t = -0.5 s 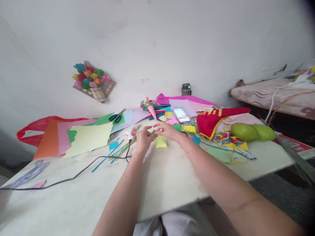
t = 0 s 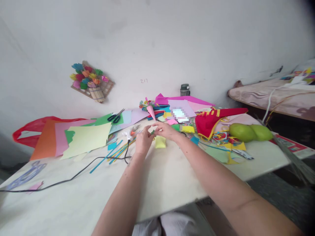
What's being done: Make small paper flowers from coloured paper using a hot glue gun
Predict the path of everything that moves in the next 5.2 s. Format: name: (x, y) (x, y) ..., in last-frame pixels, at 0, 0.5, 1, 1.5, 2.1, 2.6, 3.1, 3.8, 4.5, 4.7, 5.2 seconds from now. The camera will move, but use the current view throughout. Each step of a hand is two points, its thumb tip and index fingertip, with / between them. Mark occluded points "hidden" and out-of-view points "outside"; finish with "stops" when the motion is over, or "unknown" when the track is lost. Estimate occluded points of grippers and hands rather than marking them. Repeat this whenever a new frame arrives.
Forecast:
small pale yellow packet: (160, 142) (160, 142) (160, 142) (160, 142) (160, 142) (160, 142) (160, 143) (156, 136) (155, 134) (155, 134) (157, 136)
left hand: (154, 134)/(151, 127) (154, 134)/(150, 125) (154, 134)/(152, 126) (154, 132)/(148, 125) (153, 129)/(151, 132) (154, 129)/(151, 133) (149, 128)/(148, 133) (146, 131)/(146, 126) (154, 133)/(153, 134) (153, 133)/(153, 132) (156, 135)/(156, 134)
right hand: (156, 132)/(154, 134) (155, 133)/(155, 134) (155, 132)/(152, 131) (156, 126)/(158, 131) (155, 129)/(156, 132) (155, 129)/(157, 132) (160, 144)/(164, 139) (159, 142)/(155, 132) (158, 138)/(154, 129) (156, 136)/(154, 131) (158, 136)/(158, 135)

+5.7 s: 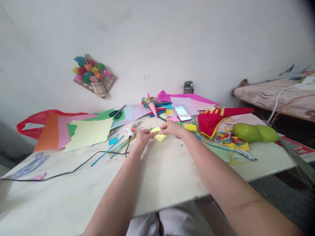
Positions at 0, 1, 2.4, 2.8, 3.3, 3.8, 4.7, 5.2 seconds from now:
right hand: (160, 133)/(160, 134) (160, 129)/(158, 130) stops

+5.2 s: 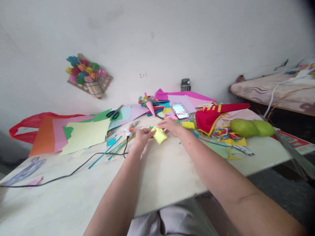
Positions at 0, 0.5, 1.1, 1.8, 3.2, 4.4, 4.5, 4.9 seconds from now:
right hand: (157, 127)/(156, 127) (158, 128)/(156, 128) (158, 127)/(156, 126) (157, 126)/(158, 127) (160, 128)/(159, 129) (163, 129)/(161, 129) (163, 129)/(162, 130) (164, 130)/(162, 131)

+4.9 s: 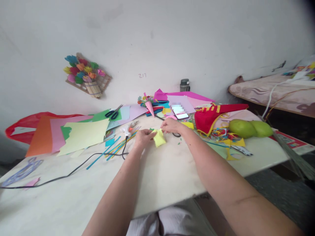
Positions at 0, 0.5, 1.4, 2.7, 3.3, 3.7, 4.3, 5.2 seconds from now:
green paper flower cutout: (152, 130) (152, 130) (148, 127) (149, 127) (148, 127) (148, 127) (146, 127) (151, 132)
left hand: (157, 133)/(154, 135) (157, 133)/(155, 135) (152, 128)/(152, 131) (153, 130)/(146, 122) (152, 129)/(150, 131) (152, 128)/(150, 131) (149, 129)/(150, 126) (158, 137)/(154, 139)
right hand: (163, 130)/(161, 132) (164, 132)/(163, 133) (159, 126)/(159, 126) (158, 122)/(158, 123) (156, 125)/(157, 123) (158, 119)/(161, 125) (157, 125)/(159, 128) (157, 131)/(160, 131)

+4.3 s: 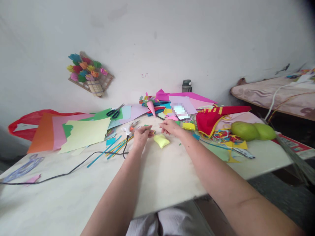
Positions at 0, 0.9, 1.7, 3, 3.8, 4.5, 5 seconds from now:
green paper flower cutout: (147, 127) (153, 132) (154, 130) (153, 130) (154, 131) (149, 127) (149, 128)
left hand: (151, 129)/(151, 126) (159, 138)/(155, 139) (158, 135)/(156, 136) (160, 134)/(156, 136) (158, 135)/(157, 136) (155, 130)/(155, 130) (155, 128)/(147, 120)
right hand: (158, 125)/(161, 129) (159, 131)/(161, 132) (162, 132)/(160, 132) (162, 132)/(160, 132) (163, 128)/(162, 128) (160, 126)/(160, 126) (159, 125)/(160, 125)

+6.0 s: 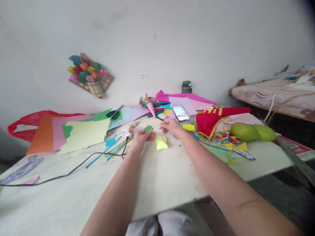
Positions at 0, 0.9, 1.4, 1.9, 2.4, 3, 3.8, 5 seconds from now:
left hand: (153, 131)/(153, 131) (154, 131)/(154, 133) (154, 131)/(154, 132) (153, 131)/(153, 132) (153, 131)/(152, 132) (152, 130)/(152, 132) (152, 130)/(151, 128) (150, 129)/(147, 128)

